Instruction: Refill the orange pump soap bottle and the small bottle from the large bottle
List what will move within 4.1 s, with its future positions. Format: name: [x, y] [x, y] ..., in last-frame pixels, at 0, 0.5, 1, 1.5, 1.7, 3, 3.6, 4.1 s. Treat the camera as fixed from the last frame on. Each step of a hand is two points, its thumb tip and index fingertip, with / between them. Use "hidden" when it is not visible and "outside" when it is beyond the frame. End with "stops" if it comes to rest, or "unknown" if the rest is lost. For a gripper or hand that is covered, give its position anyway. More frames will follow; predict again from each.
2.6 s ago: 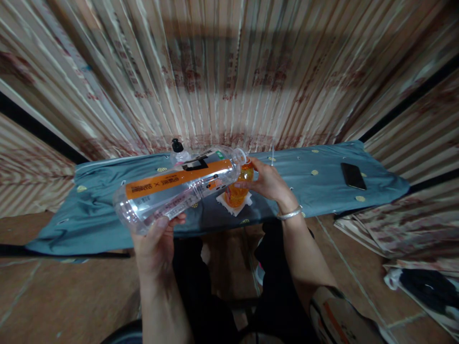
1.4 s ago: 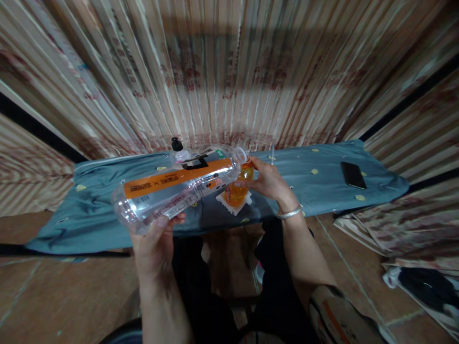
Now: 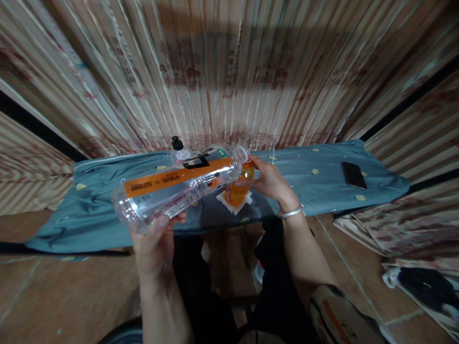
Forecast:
left hand: [171, 213]/[160, 198] [173, 213]/[158, 194] [173, 214]/[156, 188] [173, 214]/[155, 189] [173, 215]/[157, 190] [174, 213]/[155, 189] [174, 213]/[158, 195] [174, 213]/[157, 191]

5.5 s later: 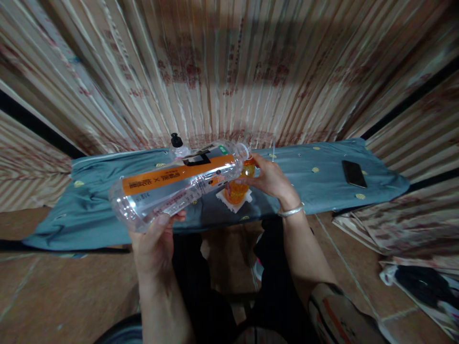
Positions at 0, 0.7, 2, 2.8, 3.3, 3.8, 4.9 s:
left hand: [174, 213]/[157, 191] [173, 212]/[163, 200] [175, 211]/[164, 202] [173, 212]/[163, 202] [174, 213]/[164, 201] [173, 212]/[166, 202] [172, 211]/[157, 192]

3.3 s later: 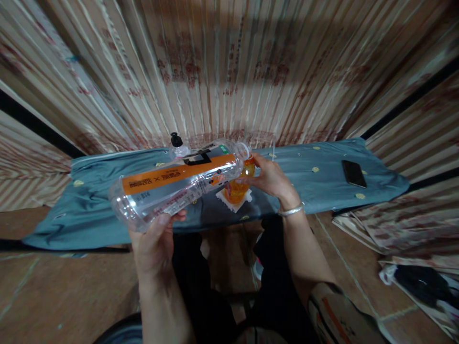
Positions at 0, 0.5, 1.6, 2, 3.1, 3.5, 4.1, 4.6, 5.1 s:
left hand: [174, 212]/[164, 200] [173, 211]/[166, 202] [172, 210]/[157, 192] [171, 210]/[163, 201] [168, 208]/[159, 194] [168, 208]/[161, 196] [167, 208]/[161, 195] [168, 210]/[158, 195] [168, 209]/[157, 194]

